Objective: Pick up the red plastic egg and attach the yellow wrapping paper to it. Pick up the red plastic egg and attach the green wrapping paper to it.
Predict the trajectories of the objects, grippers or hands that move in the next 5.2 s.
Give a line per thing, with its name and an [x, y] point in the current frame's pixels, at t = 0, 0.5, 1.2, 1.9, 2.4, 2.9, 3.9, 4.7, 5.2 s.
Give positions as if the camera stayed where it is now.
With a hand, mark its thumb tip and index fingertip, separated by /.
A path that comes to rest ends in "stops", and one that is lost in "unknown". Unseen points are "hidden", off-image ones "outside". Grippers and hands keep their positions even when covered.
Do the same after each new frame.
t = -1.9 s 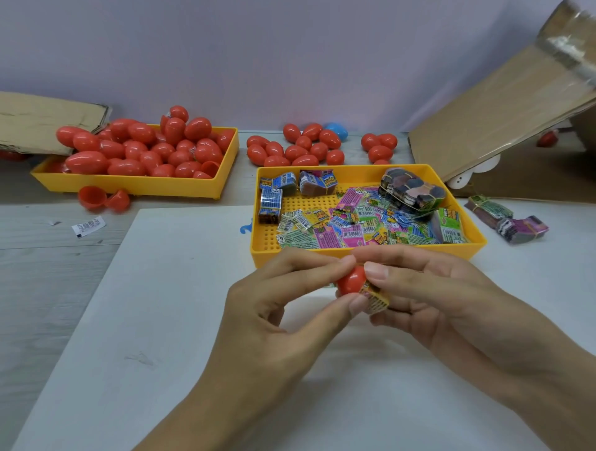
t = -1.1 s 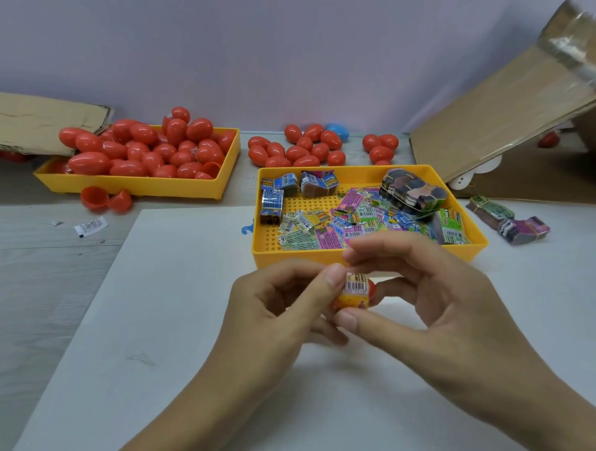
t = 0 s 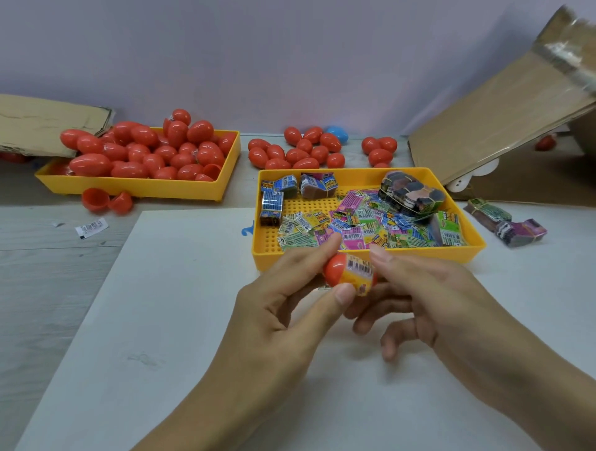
red plastic egg: [348, 272] [348, 278] [349, 270] [380, 238] [595, 165] outside hidden hidden hidden
yellow wrapper sleeve: [357, 274] [360, 290] [358, 268] [384, 238] outside outside hidden hidden hidden
red plastic egg: [181, 117] [181, 117] [181, 117] [181, 117] [181, 117] [181, 117] [221, 118] [352, 266] [362, 267]
left hand: [354, 290]/[348, 231] [354, 291]/[355, 230] [346, 293]/[351, 235] [337, 289]/[314, 219] unknown
right hand: [357, 257]/[345, 293] [363, 276]/[333, 281] [355, 296]/[353, 264] [374, 250]/[383, 207] unknown

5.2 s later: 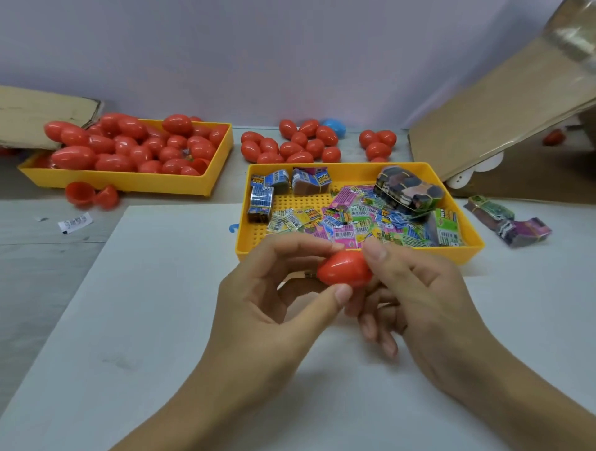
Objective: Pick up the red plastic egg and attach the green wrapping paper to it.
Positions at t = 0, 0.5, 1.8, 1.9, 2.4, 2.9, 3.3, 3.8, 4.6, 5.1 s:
red plastic egg: [346, 270] [328, 273] [311, 252] [308, 253] [308, 257] [296, 253] [304, 259] [298, 251] [324, 272] [310, 257]
green wrapper sleeve: [331, 277] [331, 277] [331, 277] [338, 279] [328, 319] [349, 312] [362, 268] [364, 263] [369, 317] [354, 295]
left hand: [347, 291]/[336, 251] [319, 245]/[326, 270] [316, 272]/[318, 227] [321, 272]/[321, 237] [321, 278]/[303, 227] [315, 271]/[316, 228] [327, 276]/[346, 289] [336, 278]/[346, 264] [364, 316]/[377, 289] [336, 287]/[345, 302]
right hand: [369, 242]/[343, 282] [335, 301]/[329, 250] [370, 279]/[347, 270] [360, 293]/[339, 276] [336, 323]/[338, 324] [342, 320]/[320, 293] [353, 284]/[362, 261] [353, 276]/[349, 290] [343, 352]/[397, 353] [343, 333]/[384, 326]

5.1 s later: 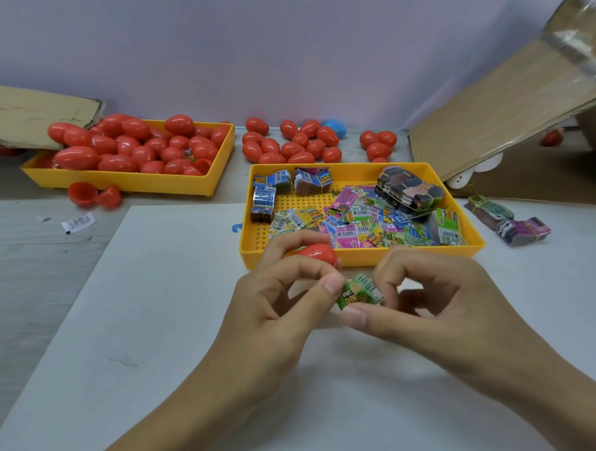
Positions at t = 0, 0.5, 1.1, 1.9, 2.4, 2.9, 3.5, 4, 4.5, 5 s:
red plastic egg: [317, 256] [316, 253] [314, 249] [322, 268] [328, 272] [333, 274] [298, 275] [325, 270] [317, 268] [334, 269]
green wrapper sleeve: [359, 293] [343, 297] [336, 293] [339, 312] [324, 300] [331, 310] [362, 286] [362, 276] [361, 271] [368, 264]
left hand: [341, 284]/[350, 299] [334, 277]/[344, 295] [322, 264]/[344, 288] [339, 262]/[367, 276] unknown
right hand: [349, 329]/[388, 323] [353, 341]/[348, 304] [339, 338]/[327, 284] [328, 342]/[317, 308] [328, 338]/[322, 292] [350, 327]/[348, 337] [371, 282]/[367, 286] [377, 280]/[361, 289] [380, 265]/[366, 287] [384, 262]/[375, 290]

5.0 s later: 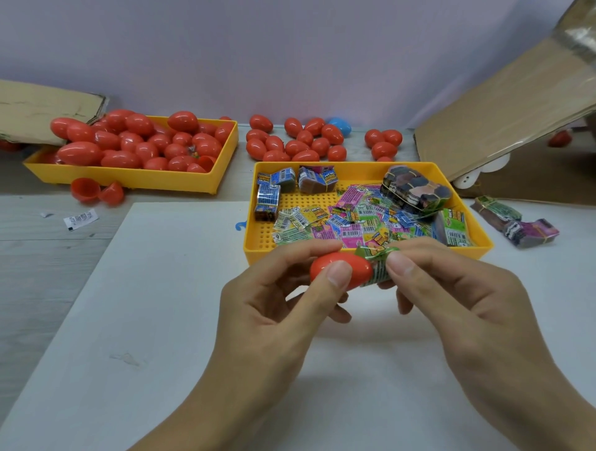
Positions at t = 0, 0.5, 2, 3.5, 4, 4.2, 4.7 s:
red plastic egg: [341, 270] [335, 275] [335, 270] [363, 283] [362, 281] [357, 285] [363, 282]
green wrapper sleeve: [376, 265] [373, 270] [361, 269] [384, 291] [378, 291] [377, 294] [381, 297]
left hand: [342, 272]/[350, 248] [351, 289]/[346, 245] [351, 288]/[338, 219] [364, 302]/[353, 256] [365, 305]/[352, 245] [364, 303]/[350, 246] [367, 298]/[360, 235]
right hand: [393, 263]/[384, 292] [387, 269]/[371, 279] [368, 270]/[365, 264] [381, 271]/[343, 283] [377, 266]/[341, 283] [368, 284]/[346, 280] [369, 274]/[338, 260]

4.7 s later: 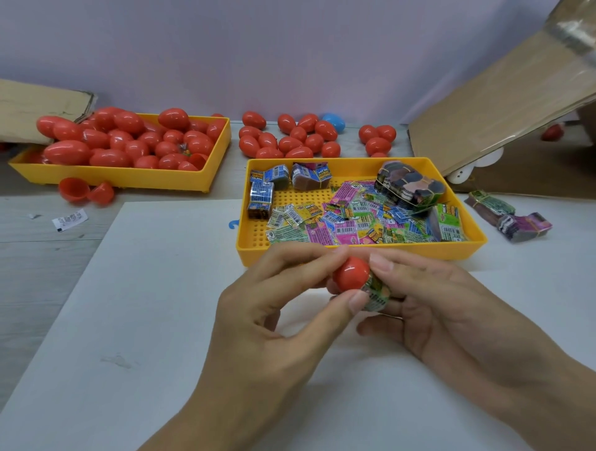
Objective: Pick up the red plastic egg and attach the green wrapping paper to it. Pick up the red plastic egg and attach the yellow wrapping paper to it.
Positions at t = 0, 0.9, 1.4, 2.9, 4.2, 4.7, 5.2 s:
red plastic egg: [357, 279] [344, 270] [337, 270] [350, 274] hidden hidden hidden
green wrapper sleeve: [374, 293] [355, 273] [343, 268] [351, 274] hidden hidden hidden
red plastic egg: [269, 153] [269, 153] [269, 153] [269, 153] [273, 153] [299, 129] [354, 274]
left hand: [360, 294]/[352, 231] [340, 290]/[329, 226] [346, 295]/[338, 244] [356, 305]/[329, 228] [261, 136]/[278, 123] [320, 149]/[333, 103] [355, 299]/[359, 242]
right hand: [362, 270]/[331, 257] [370, 263]/[342, 280] [375, 269]/[340, 277] [363, 296]/[358, 258] [356, 278]/[356, 289] [373, 254]/[374, 283] [379, 239]/[368, 304]

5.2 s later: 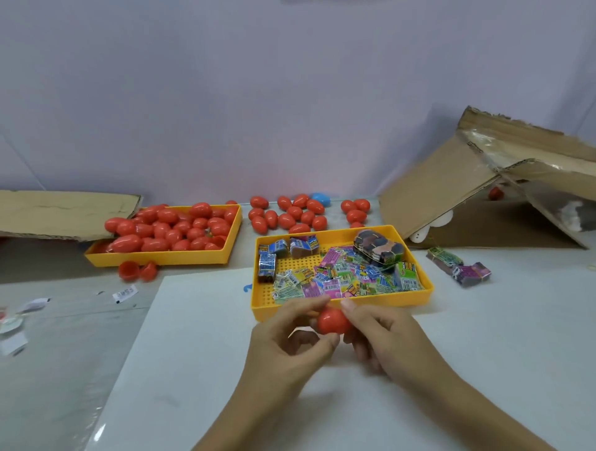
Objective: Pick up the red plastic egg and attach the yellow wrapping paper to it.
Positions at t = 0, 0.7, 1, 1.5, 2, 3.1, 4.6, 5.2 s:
red plastic egg: [333, 321] [308, 320] [315, 313] [305, 309] [316, 310] [310, 310] [303, 309] [284, 311]
blue wrapper sleeve: hidden hidden hidden hidden hidden hidden [336, 300] [340, 316]
left hand: [335, 338]/[334, 297] [291, 292]/[308, 319] [312, 316]/[311, 300] [285, 294]/[303, 304] [323, 324]/[316, 291] [297, 329]/[298, 288] [302, 303]/[304, 292] [284, 307]/[297, 299]
right hand: [345, 294]/[344, 342] [317, 296]/[322, 340] [328, 287]/[324, 334] [315, 319]/[308, 298] [330, 286]/[320, 319] [321, 305]/[314, 302] [345, 288]/[336, 273] [358, 280]/[351, 251]

